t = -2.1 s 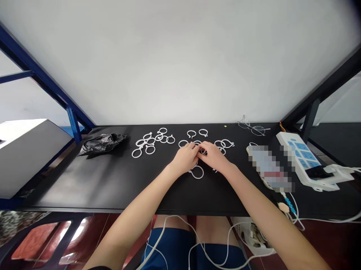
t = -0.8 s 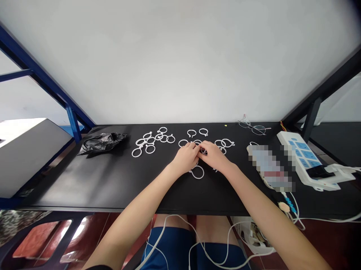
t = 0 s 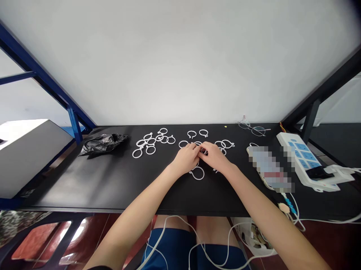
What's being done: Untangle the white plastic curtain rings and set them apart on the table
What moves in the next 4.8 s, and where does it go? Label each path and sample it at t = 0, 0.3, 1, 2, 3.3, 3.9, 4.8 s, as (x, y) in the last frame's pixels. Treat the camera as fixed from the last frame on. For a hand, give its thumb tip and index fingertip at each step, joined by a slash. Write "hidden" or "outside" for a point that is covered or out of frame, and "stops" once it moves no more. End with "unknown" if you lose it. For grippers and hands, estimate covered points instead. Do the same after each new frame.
right hand: (198, 151)/(198, 153) (198, 151)/(198, 153) (198, 151)/(199, 153) (200, 150)/(201, 151) (200, 148)/(200, 139) (199, 148)/(200, 140) (199, 151)/(199, 146)

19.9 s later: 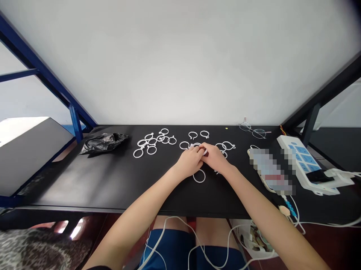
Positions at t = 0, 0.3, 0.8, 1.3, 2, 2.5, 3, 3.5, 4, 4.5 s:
white plastic curtain ring: (205, 151) (206, 151) (208, 151) (208, 150) (208, 151) (208, 150) (208, 147) (202, 143) (199, 145) (196, 149)
left hand: (199, 159)/(204, 154) (198, 157)/(204, 152) (200, 155)/(203, 151) (200, 154)/(203, 151) (202, 151)/(204, 151) (203, 154)/(205, 152) (205, 149)/(205, 149) (202, 146)/(202, 147) (202, 146)/(201, 139) (199, 145)/(197, 150)
right hand: (200, 155)/(198, 152) (201, 152)/(200, 151) (202, 149)/(203, 150) (202, 148)/(203, 149) (201, 150)/(202, 146) (202, 150)/(203, 148) (204, 148)/(203, 146) (203, 145)/(202, 144) (202, 147)/(202, 149) (197, 152)/(199, 155)

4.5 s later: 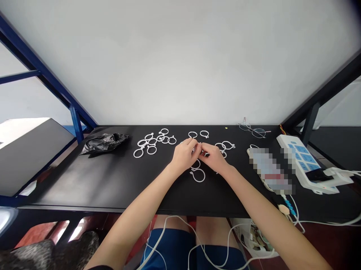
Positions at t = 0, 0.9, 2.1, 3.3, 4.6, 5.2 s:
white plastic curtain ring: (196, 149) (196, 148) hidden hidden (191, 146) (179, 139)
left hand: (199, 144)/(197, 150) (198, 144)/(194, 151) (197, 146)/(195, 152) (197, 144)/(194, 152) (197, 141)/(193, 150) (180, 131)/(177, 137)

